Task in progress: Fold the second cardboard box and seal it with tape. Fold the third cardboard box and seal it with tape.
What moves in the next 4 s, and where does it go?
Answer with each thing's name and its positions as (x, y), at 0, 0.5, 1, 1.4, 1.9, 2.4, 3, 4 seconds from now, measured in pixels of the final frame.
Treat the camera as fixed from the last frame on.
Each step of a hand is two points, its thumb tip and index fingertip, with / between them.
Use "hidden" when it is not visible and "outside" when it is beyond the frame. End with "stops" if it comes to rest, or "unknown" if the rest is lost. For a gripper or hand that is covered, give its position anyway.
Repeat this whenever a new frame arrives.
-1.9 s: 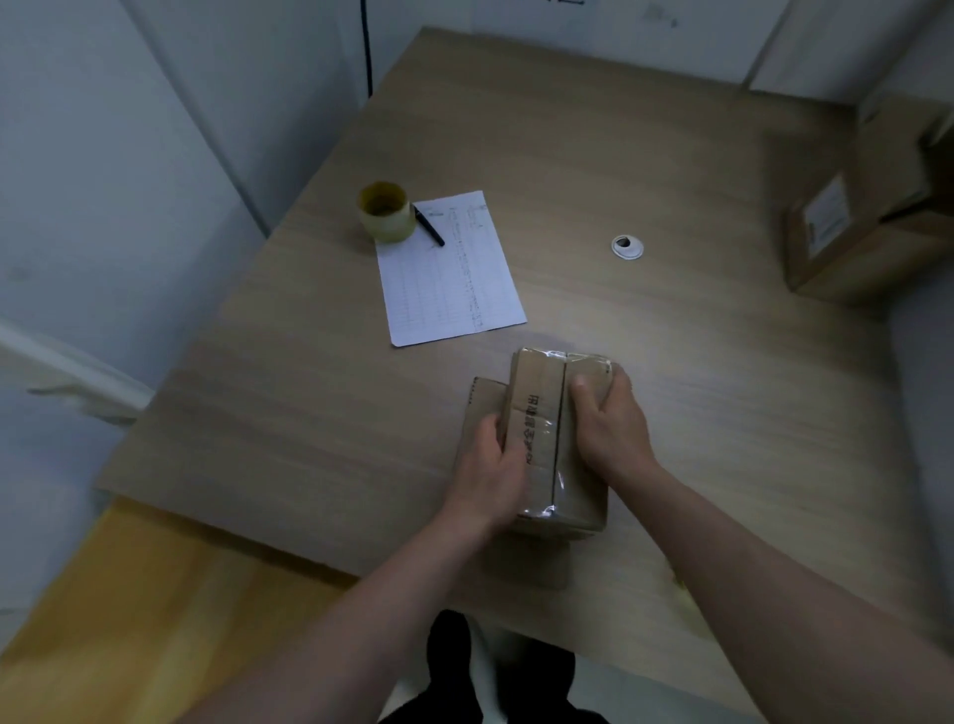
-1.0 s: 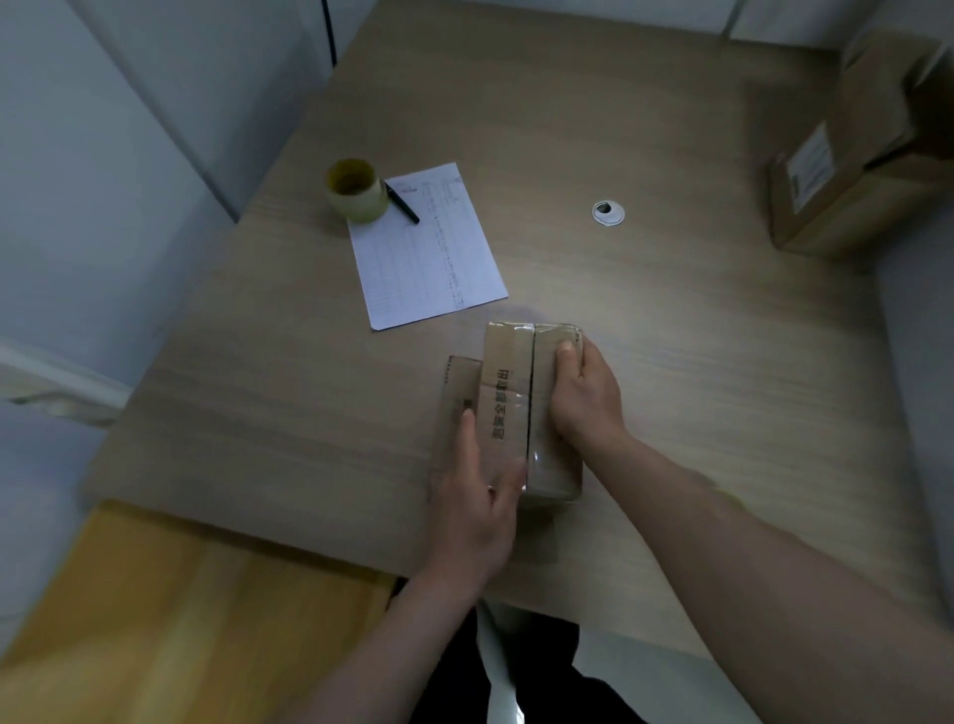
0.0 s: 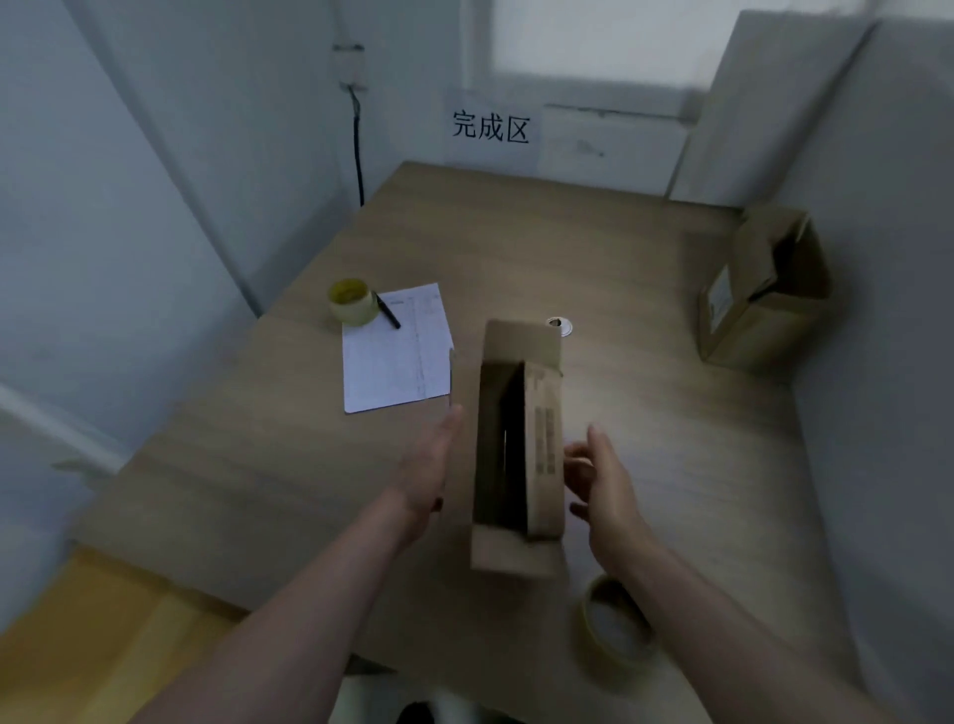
small narrow cardboard box: (514, 448) (530, 409) (604, 301) (665, 261) (676, 252) (692, 264) hidden hidden
left hand: (466, 395)/(490, 421) (502, 442)/(506, 411) (561, 323)/(578, 307) (634, 277)/(644, 266) (640, 277)/(646, 280) (527, 307)/(520, 301) (52, 573)/(44, 559) unknown
right hand: (585, 427)/(556, 465) (548, 435)/(568, 408) (655, 312)/(648, 334) (720, 272)/(717, 264) (712, 270)/(725, 253) (585, 314)/(584, 298) (182, 506)/(181, 452) unknown

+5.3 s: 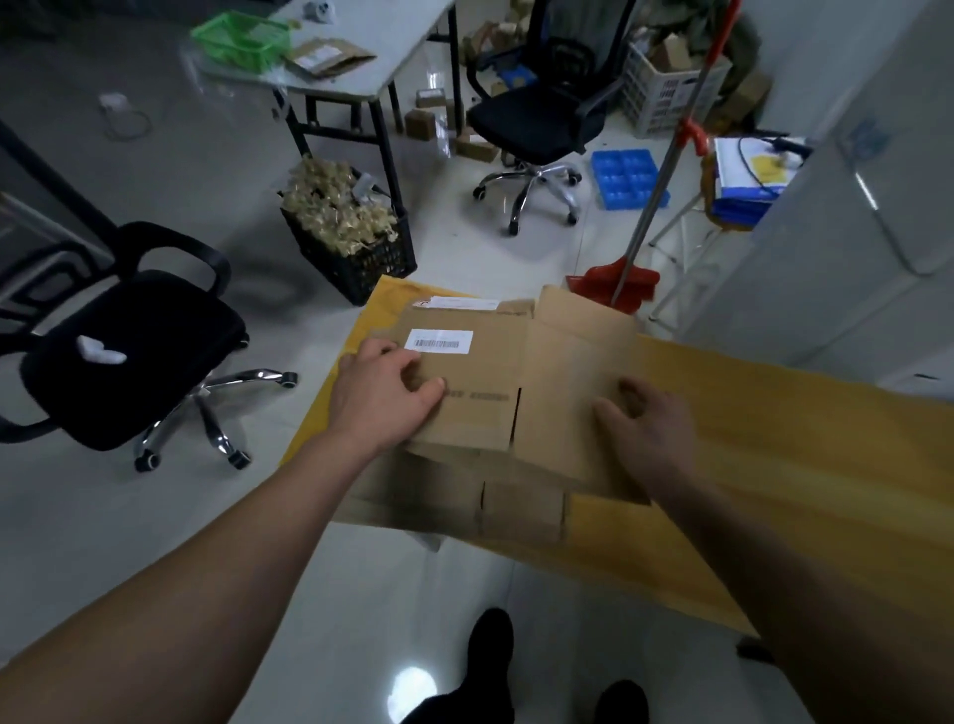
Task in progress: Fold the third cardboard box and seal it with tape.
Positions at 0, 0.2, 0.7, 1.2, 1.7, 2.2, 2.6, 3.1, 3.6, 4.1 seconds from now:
wider cardboard box with barcode label: (514, 388) (620, 365) outside outside outside outside outside outside outside outside
left hand: (440, 376)/(417, 350) (558, 348)/(520, 313) (870, 362)/(859, 365) (937, 459)/(943, 437) (934, 454)/(939, 452) outside (927, 497)/outside outside outside outside
right hand: (596, 396)/(613, 375) (707, 360)/(710, 353) outside outside outside outside outside outside outside outside

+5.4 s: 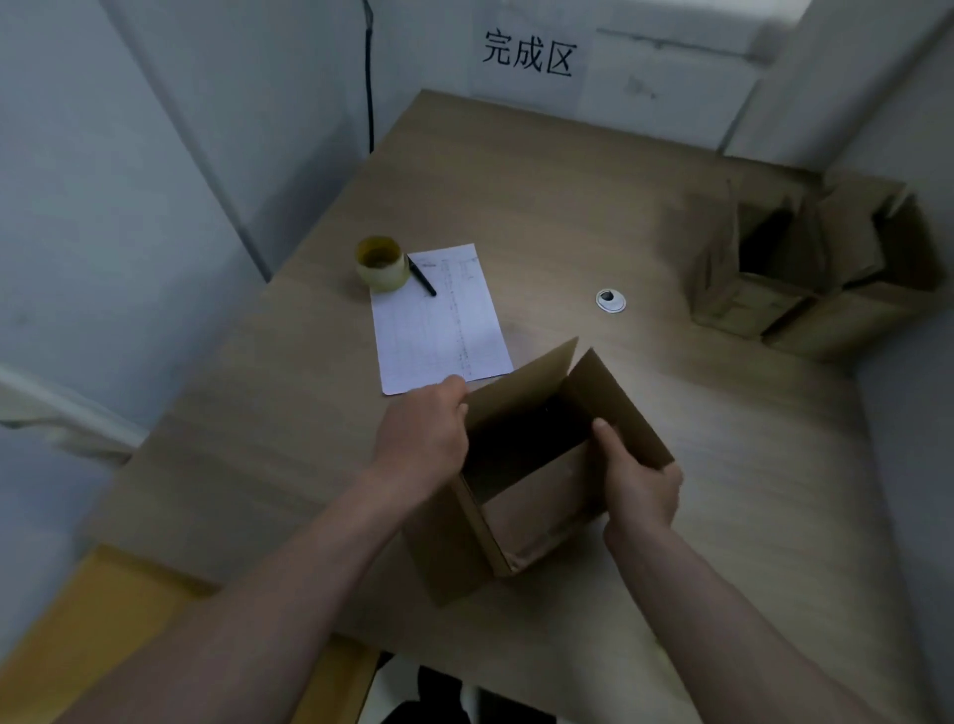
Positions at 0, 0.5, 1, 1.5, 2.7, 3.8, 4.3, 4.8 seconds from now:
wider cardboard box with barcode label: (529, 470) (534, 475) (536, 505) (536, 501) (533, 495) (541, 524) (540, 516) (540, 516)
narrow yellow tape roll: (701, 637) (701, 637) (701, 637) (701, 637) (701, 637) (587, 504) stops
left hand: (459, 392)/(455, 409) (455, 372)/(463, 386) (501, 381)/(484, 368) (475, 468)/(488, 459) (542, 493)/(536, 458) (524, 495)/(536, 458) (559, 478)/(577, 464) (570, 496)/(579, 467)
right hand: (601, 421)/(640, 448) (631, 473)/(621, 424) (576, 567)/(551, 480) (595, 504)/(608, 465) (697, 554)/(683, 519) (606, 529)/(605, 530) (604, 525)/(596, 530) (596, 516)/(591, 525)

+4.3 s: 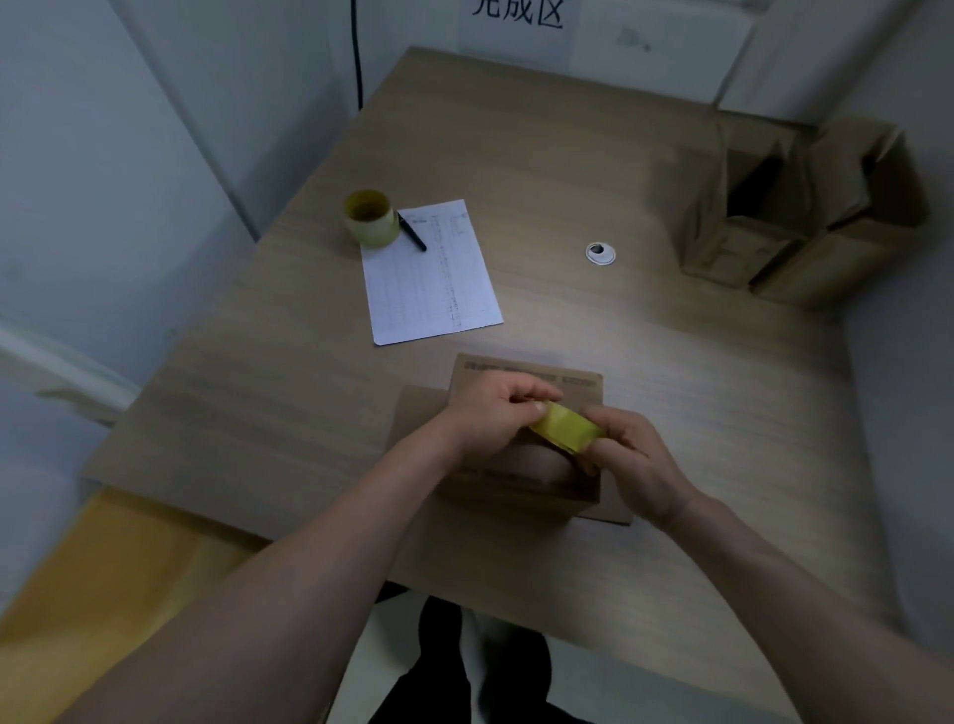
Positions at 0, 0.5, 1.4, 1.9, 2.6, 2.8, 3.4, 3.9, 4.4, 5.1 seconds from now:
narrow yellow tape roll: (566, 430) (564, 431) (562, 439) (562, 441) (556, 434) (555, 434) (552, 432) (554, 430) (560, 426) (535, 415)
left hand: (539, 405)/(557, 393) (549, 419)/(559, 393) (535, 418)/(561, 419) (541, 419)/(545, 421) (527, 413)/(543, 397) (530, 412)/(546, 392) (533, 414)/(538, 413) (527, 412)/(526, 413) (533, 399)/(533, 401) (493, 402)/(506, 380)
right hand: (581, 443)/(575, 452) (573, 435)/(570, 449) (572, 448)/(566, 460) (567, 442)/(565, 457) (566, 435)/(562, 452) (565, 434)/(563, 453) (560, 431)/(560, 451) (557, 424)/(553, 435) (562, 413)/(561, 427) (532, 405)/(536, 410)

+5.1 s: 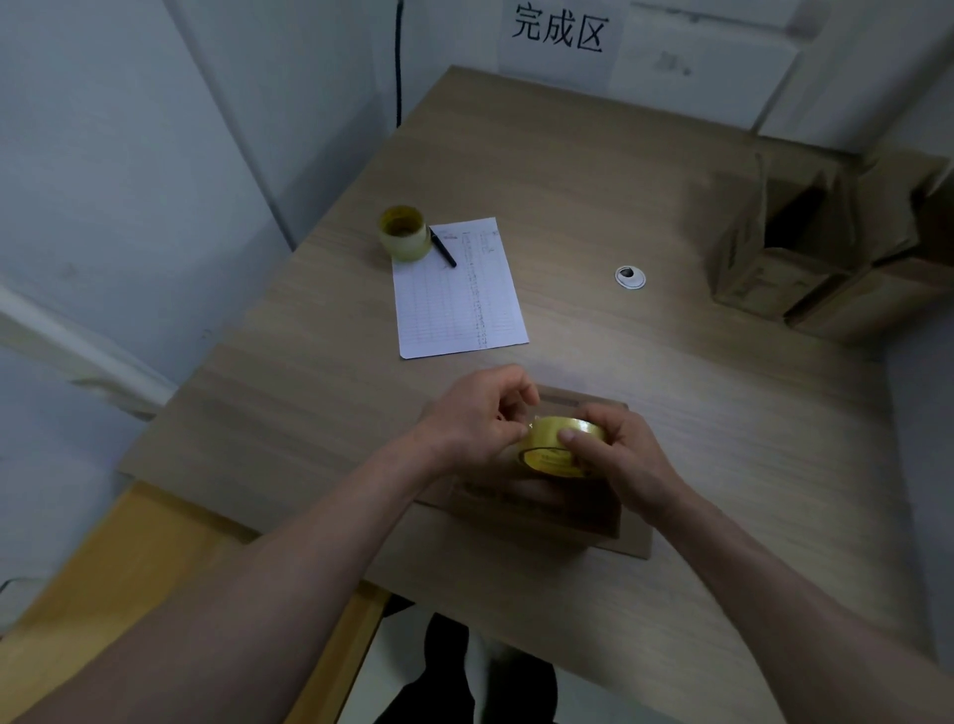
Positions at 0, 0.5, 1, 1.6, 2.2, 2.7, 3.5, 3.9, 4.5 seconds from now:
wider cardboard box with barcode label: (540, 466) (540, 466) (540, 466) (540, 466) (549, 454) (545, 450) (544, 450) (550, 446) (590, 437)
narrow yellow tape roll: (562, 446) (541, 429) (526, 424) (524, 418) (589, 426) (665, 453) (650, 485) stops
left hand: (518, 427)/(532, 406) (474, 415)/(487, 392) (457, 416)/(463, 396) (462, 413)/(457, 409) (480, 386)/(484, 368) (479, 385)/(486, 370) (583, 437)/(547, 370) (517, 423)/(500, 378) (572, 444)/(538, 384)
right hand: (559, 434)/(560, 438) (561, 434)/(568, 419) (559, 437)/(553, 398) (552, 436)/(546, 391) (609, 404)/(612, 429) (623, 433)/(661, 442) (610, 458)/(619, 382) (605, 451)/(622, 432) (605, 452)/(633, 413)

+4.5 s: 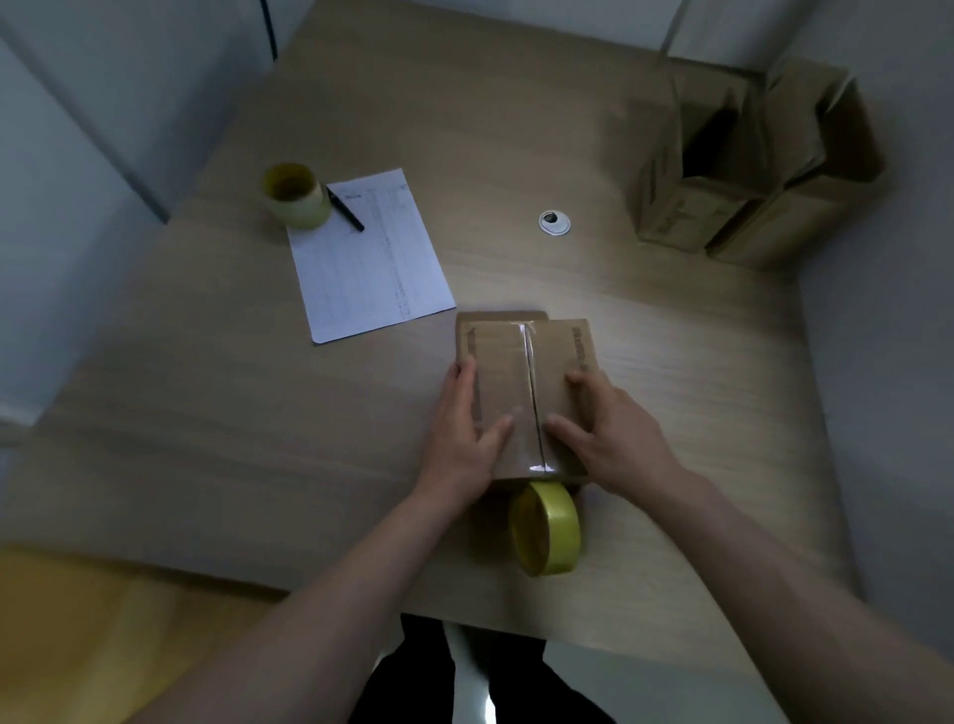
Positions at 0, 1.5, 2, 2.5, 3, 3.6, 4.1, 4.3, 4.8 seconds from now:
narrow yellow tape roll: (544, 527) (517, 509) (521, 511) (514, 524) (578, 503) (591, 521) (588, 541) (570, 516) (637, 463)
green utility knife: hidden (662, 507) (588, 482) (589, 482) (729, 540) (729, 540) (729, 540) (729, 540) hidden
left hand: (510, 415)/(467, 355) (521, 463)/(526, 473) (531, 460)/(522, 490) (526, 463)/(525, 487) (580, 472)/(599, 461) (544, 472)/(524, 421) (552, 483)/(553, 490) (529, 466)/(528, 479) (477, 426)/(477, 453)
right hand: (544, 418)/(569, 371) (669, 517)/(667, 502) (581, 485)/(572, 465) (589, 486)/(578, 465) (600, 500)/(595, 442) (567, 474)/(564, 489) (546, 499)/(547, 506) (543, 554)/(533, 461) (599, 457)/(613, 398)

